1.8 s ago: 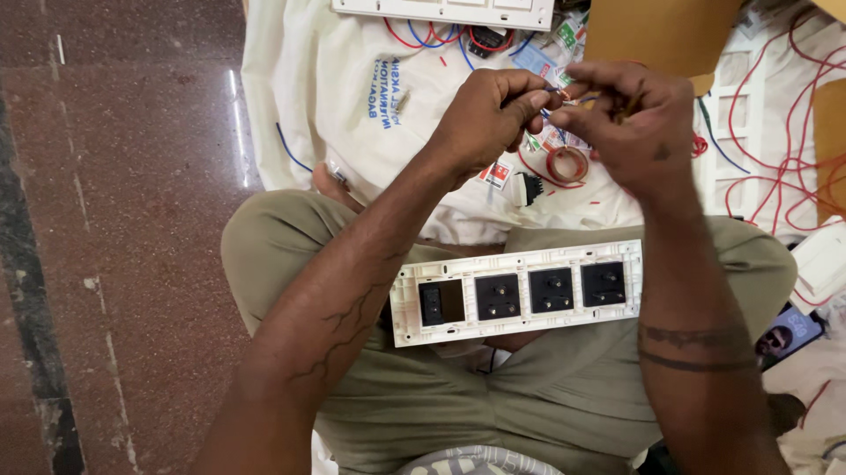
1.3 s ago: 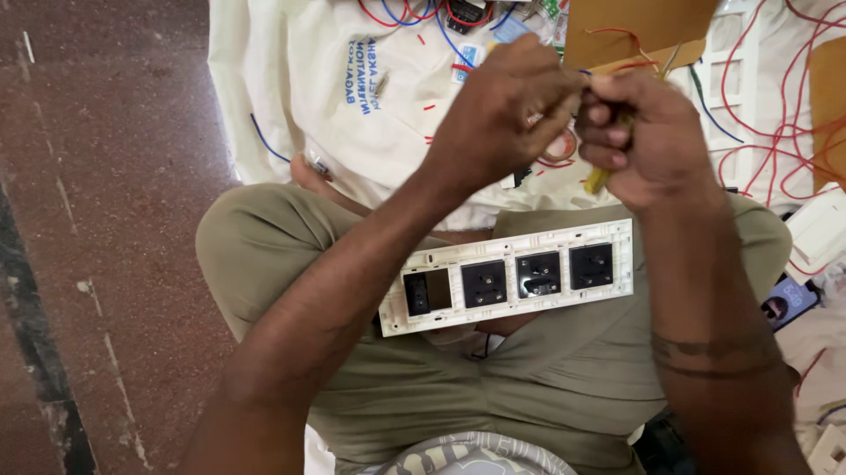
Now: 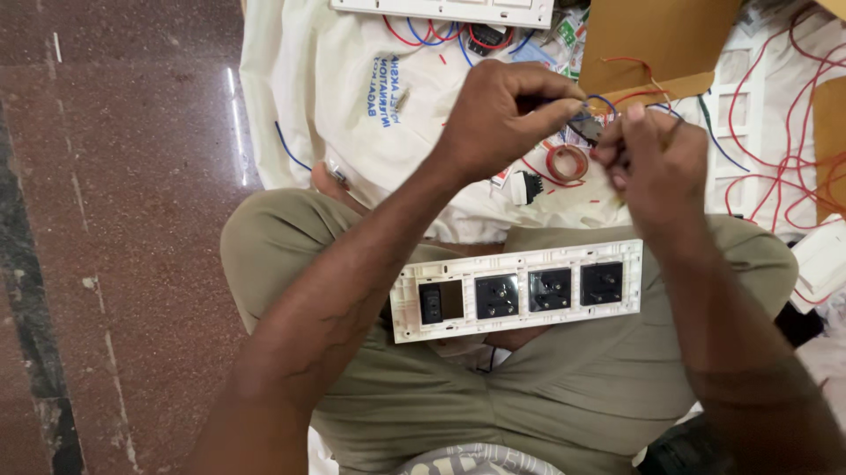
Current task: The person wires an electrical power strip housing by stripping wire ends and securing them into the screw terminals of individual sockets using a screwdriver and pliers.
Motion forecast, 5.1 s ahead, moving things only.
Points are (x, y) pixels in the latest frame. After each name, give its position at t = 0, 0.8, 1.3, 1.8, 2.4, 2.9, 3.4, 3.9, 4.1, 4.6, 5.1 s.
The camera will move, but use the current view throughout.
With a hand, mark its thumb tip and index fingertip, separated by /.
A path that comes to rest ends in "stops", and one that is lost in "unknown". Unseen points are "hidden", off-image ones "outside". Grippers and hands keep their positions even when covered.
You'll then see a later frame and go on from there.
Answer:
white socket panel with black sockets: (518, 292) (518, 292) (518, 292) (518, 292) (514, 293) (519, 180) (512, 200) (492, 230) stops
yellow tester screwdriver: (627, 185) (650, 144) (658, 138) (664, 136) (670, 125) (635, 164) (598, 143) (585, 152) (574, 145) (573, 133) (560, 135)
short blue wire: (600, 102) (594, 92) (593, 93) (595, 93) (587, 143) (590, 133) (535, 199) (521, 208) (522, 207) (490, 99) (498, 91)
left hand: (573, 107)/(577, 99) (572, 101)/(574, 93) (582, 111)/(581, 107) (583, 119)/(583, 124) (595, 287)/(570, 273) (552, 118)/(544, 40) (550, 154)/(544, 122) (507, 161)/(484, 136) (511, 167)/(493, 165) (479, 106)/(481, 101) (481, 109)/(478, 99)
right hand: (631, 107)/(608, 140) (600, 121)/(594, 108) (609, 110)/(601, 100) (614, 110)/(605, 119) (633, 88)/(621, 109) (616, 110)/(618, 117) (561, 126)/(550, 126) (580, 164)/(574, 129) (561, 160)/(573, 133) (560, 141)/(565, 126) (560, 153)/(546, 135)

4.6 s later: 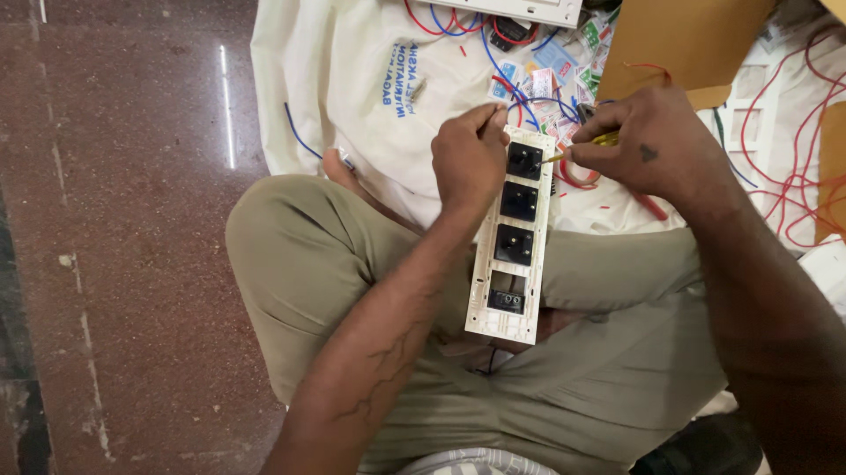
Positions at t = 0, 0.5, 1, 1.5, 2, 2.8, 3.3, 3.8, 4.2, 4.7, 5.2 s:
yellow tester screwdriver: (591, 145) (581, 146) (592, 144) (614, 108) (578, 119) (583, 117) (581, 115) (580, 137) (581, 149) (647, 130) (640, 168)
short blue wire: (513, 106) (517, 99) (535, 103) (537, 105) (536, 100) (552, 100) (536, 97) (546, 103) (555, 55) (620, 61) (642, 136)
left hand: (503, 111)/(503, 107) (499, 116)/(496, 106) (511, 120)/(506, 130) (509, 110)/(507, 106) (506, 105)/(504, 96) (555, 75)/(547, 58) (541, 50)/(534, 64) (544, 55)/(532, 60) (544, 85)/(535, 77) (559, 112)/(542, 103) (525, 170)/(565, 129)
right hand: (578, 151)/(582, 138) (580, 162)/(567, 144) (576, 158)/(581, 140) (615, 116)/(615, 91) (561, 112)/(593, 97) (568, 102)/(602, 93) (558, 105)/(598, 100) (561, 132)/(600, 110) (576, 164)/(572, 150) (628, 118)/(630, 96) (593, 142)/(601, 138)

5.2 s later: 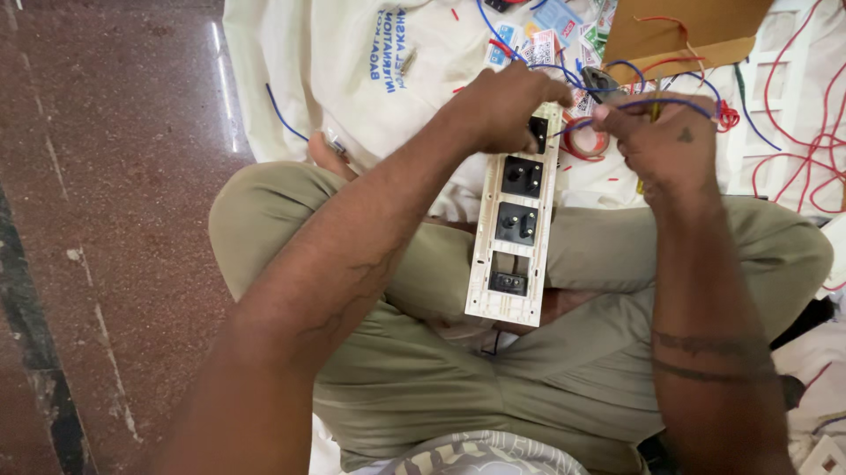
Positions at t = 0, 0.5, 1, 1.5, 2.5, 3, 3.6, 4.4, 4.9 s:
yellow tester screwdriver: (649, 139) (634, 139) (635, 147) (632, 146) (622, 143) (616, 145) (629, 134) (627, 120) (654, 105)
short blue wire: (650, 103) (633, 121) (621, 128) (618, 127) (608, 131) (610, 131) (614, 137) (640, 116) (590, 102)
left hand: (526, 148)/(567, 100) (507, 159)/(535, 126) (505, 144)/(547, 88) (548, 89)/(517, 91) (511, 116)/(523, 104) (522, 137)/(525, 122) (521, 139)/(535, 113) (561, 104)/(548, 101) (566, 99)/(550, 103)
right hand: (597, 113)/(607, 108) (583, 121)/(588, 121) (586, 127)/(593, 128) (584, 121)/(592, 121) (577, 128)/(584, 124) (575, 128)/(578, 127) (551, 144)/(556, 134) (582, 108)/(583, 105) (616, 97)/(609, 79)

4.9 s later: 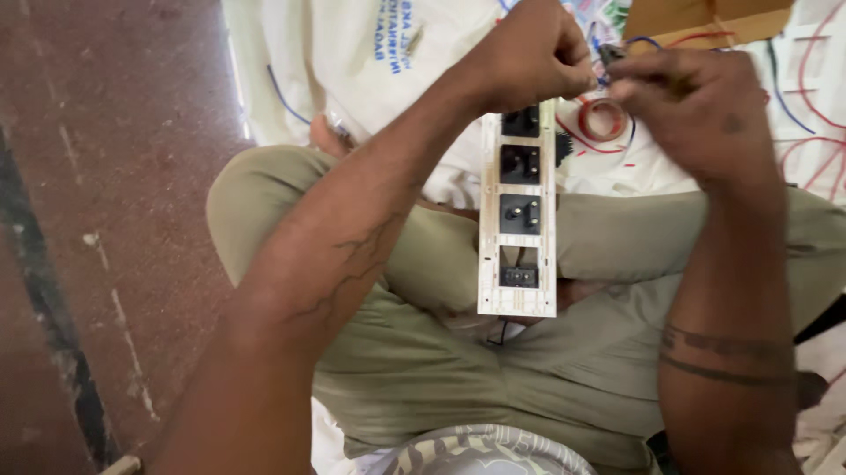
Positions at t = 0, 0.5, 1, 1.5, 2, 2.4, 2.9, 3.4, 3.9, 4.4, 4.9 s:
white socket panel with black sockets: (518, 202) (518, 202) (526, 202) (524, 203) (525, 202) (529, 201) (531, 198) stops
yellow tester screwdriver: (674, 86) (696, 76) (644, 102) (609, 120) (601, 119) (602, 113) (642, 102) (566, 84) (566, 87) (566, 86) (555, 90)
short blue wire: (605, 80) (624, 60) (582, 128) (565, 127) (551, 131) (551, 129) (594, 148) (576, 145) stops
left hand: (581, 81)/(564, 86) (600, 70)/(579, 76) (526, 102)/(553, 71) (507, 122)/(538, 104) (510, 123)/(538, 100) (514, 124)/(542, 98) (517, 123)/(551, 97) (529, 117)/(561, 105) (537, 116)/(552, 104) (538, 109)/(553, 100) (543, 112)/(550, 92)
right hand: (633, 77)/(626, 58) (626, 66)/(634, 54) (582, 128)/(584, 125) (558, 130)/(560, 132) (556, 130)/(553, 129) (559, 130)/(564, 126) (630, 114)/(623, 74) (561, 110)/(551, 81) (562, 112)/(555, 85) (567, 112)/(563, 86) (563, 110)/(548, 90)

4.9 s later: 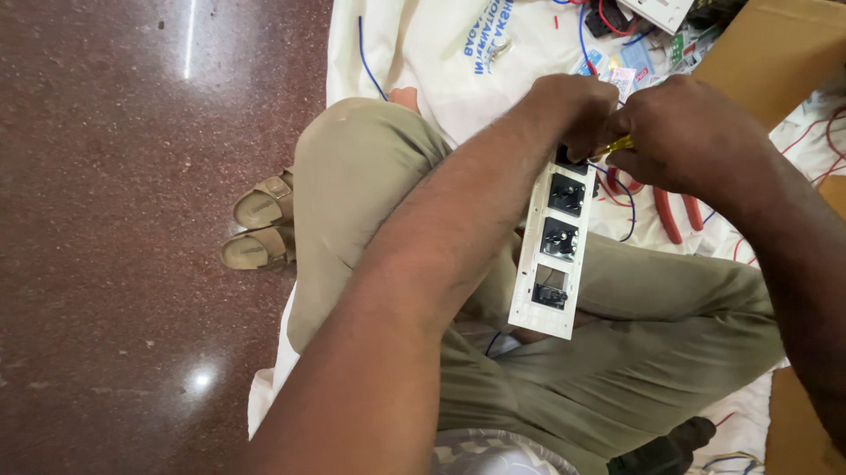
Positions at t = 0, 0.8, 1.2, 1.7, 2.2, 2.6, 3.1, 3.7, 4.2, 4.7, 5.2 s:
yellow tester screwdriver: (619, 145) (625, 146) (627, 152) (618, 139) (610, 150) (618, 148) (614, 146) (625, 146) (608, 157) stops
left hand: (575, 159)/(581, 144) (575, 157)/(584, 143) (574, 156)/(587, 143) (574, 155)/(589, 143) (571, 157)/(588, 146) (571, 157)/(591, 148) (571, 157)/(591, 149) (567, 160)/(591, 153) (561, 160)/(586, 155) (564, 165)/(593, 154) (553, 168)/(568, 157)
right hand: (622, 164)/(611, 143) (623, 163)/(618, 142) (620, 171)/(618, 149) (623, 140)/(649, 137) (620, 158)/(640, 134) (621, 145)/(651, 145) (618, 150)/(644, 137) (609, 174)/(619, 143) (625, 164)/(620, 146) (625, 173)/(605, 160) (635, 163)/(604, 152)

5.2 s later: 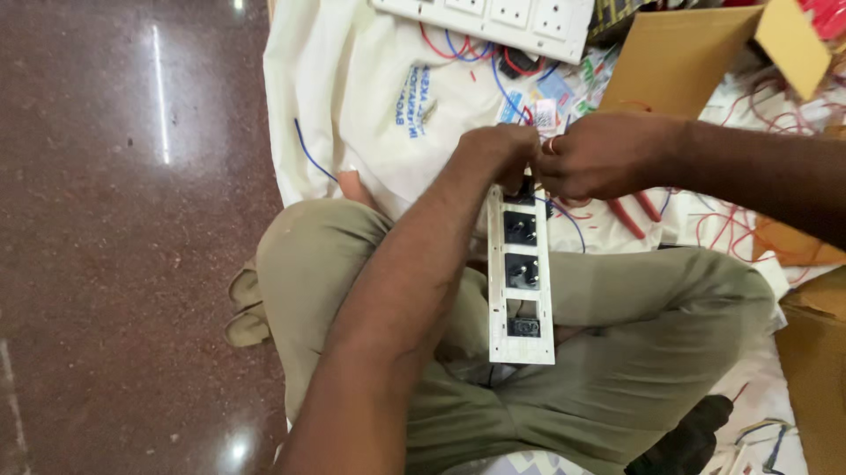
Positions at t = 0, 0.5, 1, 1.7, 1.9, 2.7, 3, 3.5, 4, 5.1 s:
yellow tester screwdriver: (545, 183) (543, 182) (559, 166) (590, 173) (584, 175) (549, 179) (546, 182) (542, 182) (545, 180) (553, 168)
left hand: (505, 191)/(517, 176) (506, 194)/(513, 168) (501, 194)/(515, 169) (502, 198)/(521, 174) (503, 199)/(520, 175) (499, 196)/(516, 180) (504, 197)/(519, 175) (507, 193)/(514, 169) (510, 193)/(515, 157) (501, 198)/(502, 171)
right hand: (567, 178)/(538, 174) (562, 190)/(553, 174) (559, 187)/(560, 171) (574, 183)/(576, 175) (567, 187)/(574, 181) (553, 180)/(566, 176) (552, 174)/(591, 174) (562, 187)/(580, 176) (562, 178)/(572, 173) (546, 176)/(553, 166)

